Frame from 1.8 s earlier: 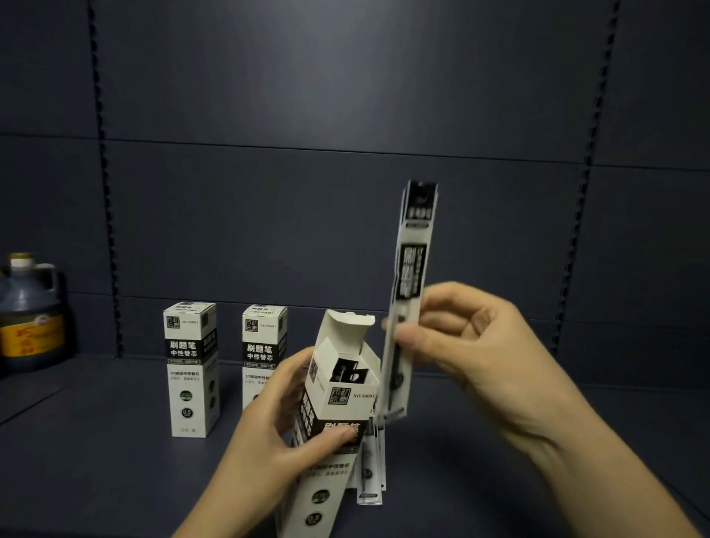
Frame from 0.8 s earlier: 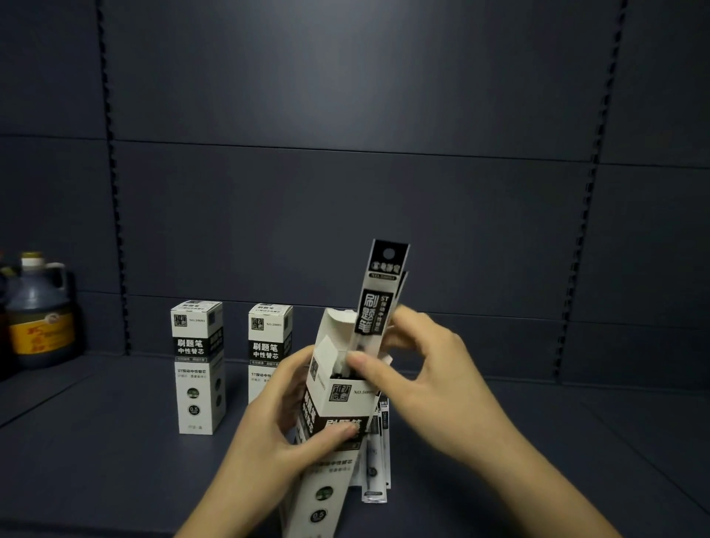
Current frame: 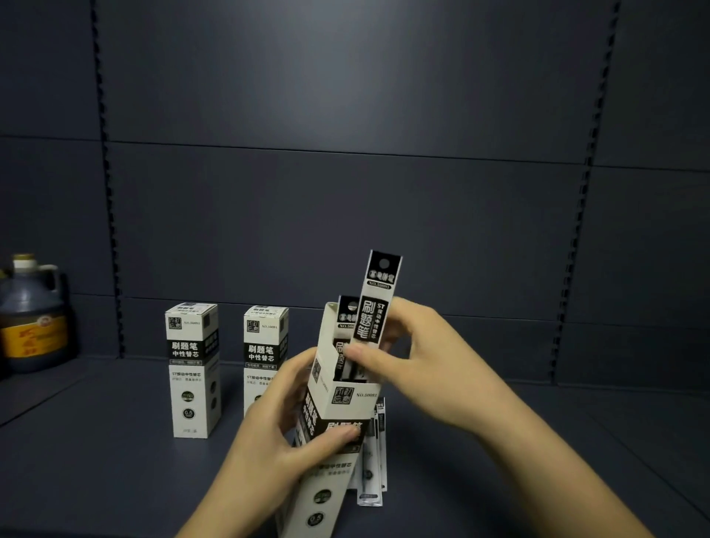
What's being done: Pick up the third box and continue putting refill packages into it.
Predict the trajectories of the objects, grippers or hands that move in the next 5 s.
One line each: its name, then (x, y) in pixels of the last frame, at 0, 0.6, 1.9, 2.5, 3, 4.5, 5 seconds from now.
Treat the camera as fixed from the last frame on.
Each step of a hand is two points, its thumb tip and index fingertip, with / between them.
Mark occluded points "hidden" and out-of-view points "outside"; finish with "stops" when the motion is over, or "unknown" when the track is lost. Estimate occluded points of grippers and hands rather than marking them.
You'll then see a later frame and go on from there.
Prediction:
open white refill box: (331, 433) (329, 434) (324, 434) (294, 423) stops
pair of pen refill packets: (365, 335) (362, 337) (337, 358) hidden hidden hidden hidden
pen refill packet: hidden hidden hidden (365, 406) (364, 408) (356, 311) (326, 339)
left hand: (360, 438)/(344, 353) (360, 441)/(345, 355) (352, 429)/(333, 348) (320, 426)/(305, 348) (316, 417)/(300, 344) (329, 419)/(312, 344) (326, 417)/(310, 345)
right hand: (342, 344)/(339, 336) (346, 337)/(347, 333) (328, 367)/(325, 383) (358, 358)/(367, 374) (359, 403)/(374, 405) (331, 335)/(348, 308) (320, 341)/(330, 362)

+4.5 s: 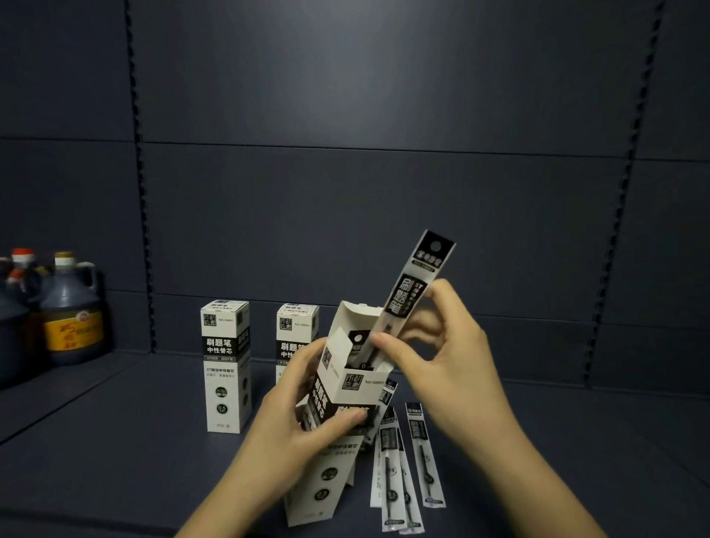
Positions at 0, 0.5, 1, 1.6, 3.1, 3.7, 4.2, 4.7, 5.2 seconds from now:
open white refill box: (335, 424) (332, 422) (333, 421) (335, 422) (322, 414) (321, 414) (320, 412) (318, 420) (317, 427)
pen refill packet: (397, 311) (366, 338) (358, 355) (356, 360) hidden hidden hidden hidden hidden
pen refill packet: hidden hidden hidden hidden (372, 413) (385, 412) (395, 393) (408, 388) (407, 373)
left hand: (369, 419)/(351, 343) (365, 417)/(349, 344) (367, 419)/(349, 343) (366, 420)/(351, 342) (343, 415)/(327, 342) (339, 410)/(318, 342) (338, 409)/(320, 341) (340, 418)/(319, 344) (344, 430)/(322, 350)
right hand: (371, 335)/(389, 307) (360, 341)/(370, 362) (374, 327)/(360, 318) (351, 357)/(342, 362) (374, 394)/(368, 394) (373, 417)/(379, 421) (407, 415)/(403, 399) (427, 395)/(421, 394) (408, 402)/(401, 382)

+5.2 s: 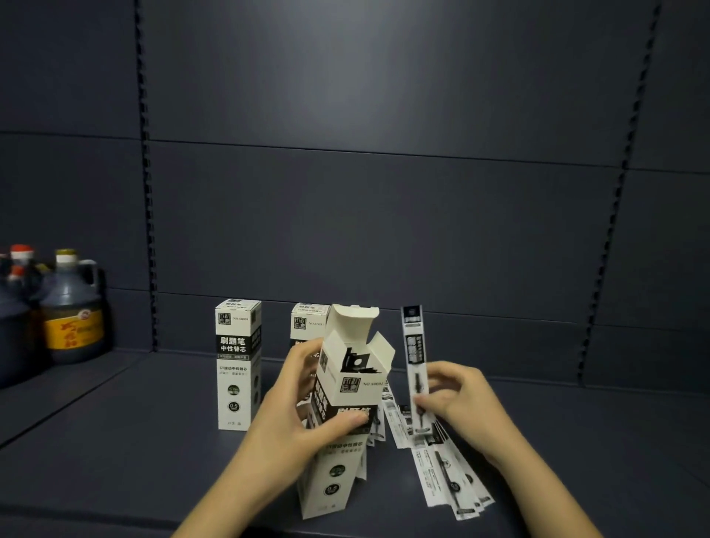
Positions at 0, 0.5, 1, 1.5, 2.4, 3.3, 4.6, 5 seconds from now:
open white refill box: (341, 422) (347, 422) (346, 419) (346, 417) (348, 415) (358, 416) (351, 417) (351, 419)
pen refill packet: (417, 371) (432, 295) (404, 323) (373, 343) hidden hidden hidden hidden
pen refill packet: (449, 470) (449, 470) (449, 470) (449, 470) (449, 470) (449, 470) (437, 407) (459, 290)
left hand: (368, 424)/(343, 347) (378, 421)/(357, 348) (378, 415)/(357, 345) (375, 414)/(360, 345) (383, 412)/(370, 346) (393, 419)/(371, 349) (382, 416)/(367, 349) (384, 423)/(368, 350)
right hand: (418, 399)/(412, 379) (407, 327)/(402, 336) (382, 343)/(383, 331) (369, 336)/(367, 353) (343, 361)/(377, 404) (424, 427)/(447, 427) (427, 420)/(420, 383) (445, 290)/(455, 266)

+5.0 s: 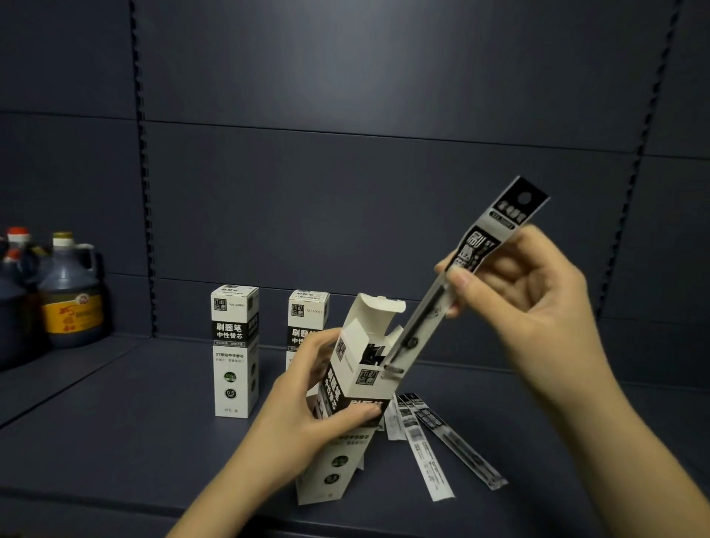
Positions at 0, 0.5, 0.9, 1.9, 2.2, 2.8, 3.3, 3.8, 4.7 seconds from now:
open white refill box: (347, 409) (345, 409) (346, 409) (347, 409) (348, 406) (350, 405) (356, 403) (349, 405) (363, 417)
pen refill packet: (464, 275) (422, 296) (391, 328) hidden hidden hidden hidden hidden hidden
pen refill packet: (454, 440) (454, 440) (454, 440) (454, 440) (454, 440) (454, 440) (454, 435) (458, 436) (505, 405)
left hand: (381, 413)/(365, 338) (375, 410)/(361, 340) (381, 411)/(366, 338) (382, 409)/(367, 339) (386, 414)/(382, 341) (385, 410)/(369, 334) (388, 411)/(375, 335) (375, 411)/(359, 338) (397, 423)/(379, 342)
right hand: (449, 275)/(459, 249) (406, 300)/(422, 262) (392, 303)/(390, 309) (367, 357)/(363, 384) (334, 366)/(392, 414) (455, 402)/(453, 408) (456, 457)/(462, 437) (466, 447)/(462, 418) (474, 408)/(476, 413)

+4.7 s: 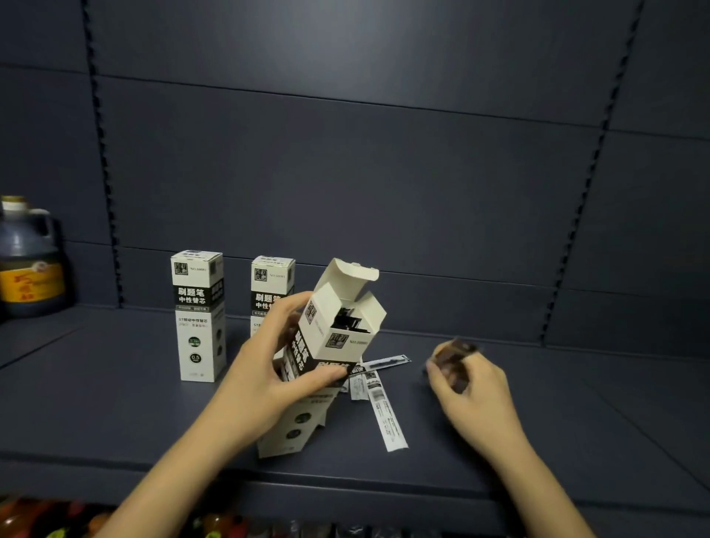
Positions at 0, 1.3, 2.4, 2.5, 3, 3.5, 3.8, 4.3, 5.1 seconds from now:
open white refill box: (314, 369) (314, 373) (302, 371) (301, 370) (296, 368) (294, 368) (296, 367) (304, 369) (304, 368)
pen refill packet: (449, 357) (375, 291) (285, 312) hidden hidden hidden hidden hidden hidden
pen refill packet: (384, 410) (384, 410) (384, 410) (384, 410) (384, 410) (384, 410) (383, 410) (402, 407) (419, 404)
left hand: (346, 375)/(333, 300) (352, 382)/(337, 305) (339, 382)/(320, 305) (337, 381)/(319, 304) (328, 373)/(309, 300) (324, 374)/(307, 303) (324, 375)/(308, 302) (335, 379)/(320, 302) (335, 376)/(320, 300)
right hand: (431, 367)/(432, 372) (376, 299)/(370, 291) (329, 322)/(329, 337) (316, 310)/(336, 348) (343, 309)/(331, 332) (381, 369)/(381, 380) (362, 411)/(380, 394) (399, 412)/(407, 394) (437, 394)/(434, 394)

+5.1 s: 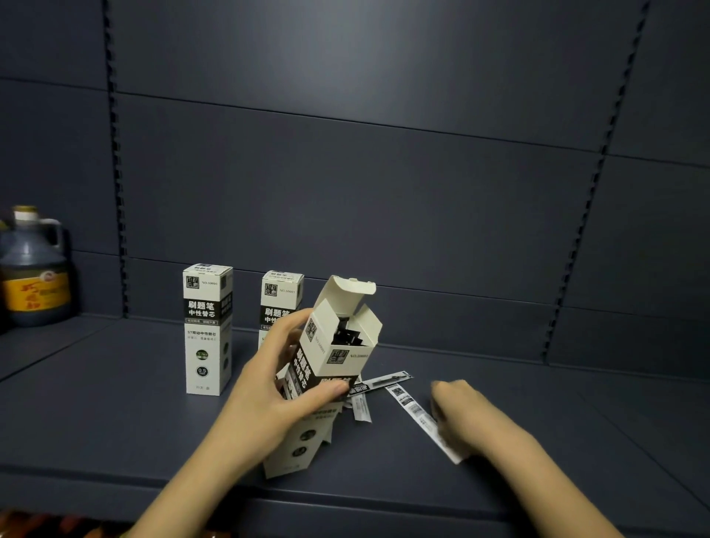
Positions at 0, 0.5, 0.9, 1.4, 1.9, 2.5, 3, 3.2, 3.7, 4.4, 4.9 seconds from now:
open white refill box: (317, 385) (321, 383) (316, 382) (315, 381) (313, 385) (312, 384) (313, 384) (312, 382) (308, 380) (298, 372) (298, 373)
pen refill packet: (425, 422) (417, 415) (413, 413) (401, 309) (416, 232) (384, 265) (361, 303) (348, 321) hidden hidden hidden
pen refill packet: (375, 384) (375, 384) (375, 384) (375, 384) (375, 384) (375, 384) (375, 384) (375, 384) (375, 384) (356, 391) (373, 368)
left hand: (348, 394)/(333, 318) (353, 391)/(338, 317) (347, 389)/(331, 313) (345, 388)/(329, 313) (345, 389)/(328, 318) (346, 389)/(327, 315) (347, 389)/(329, 315) (342, 387)/(327, 315) (339, 379)/(320, 309) (318, 376)/(304, 308) (323, 375)/(307, 307)
right hand: (442, 411)/(440, 411) (412, 407)/(422, 406) (435, 414)/(430, 409) (411, 317)/(411, 344) (397, 252)/(404, 223) (364, 280)/(390, 256) (352, 296)/(355, 289) (345, 323)/(339, 318) (335, 335)/(340, 371) (376, 384)/(359, 382) (377, 381)/(379, 384)

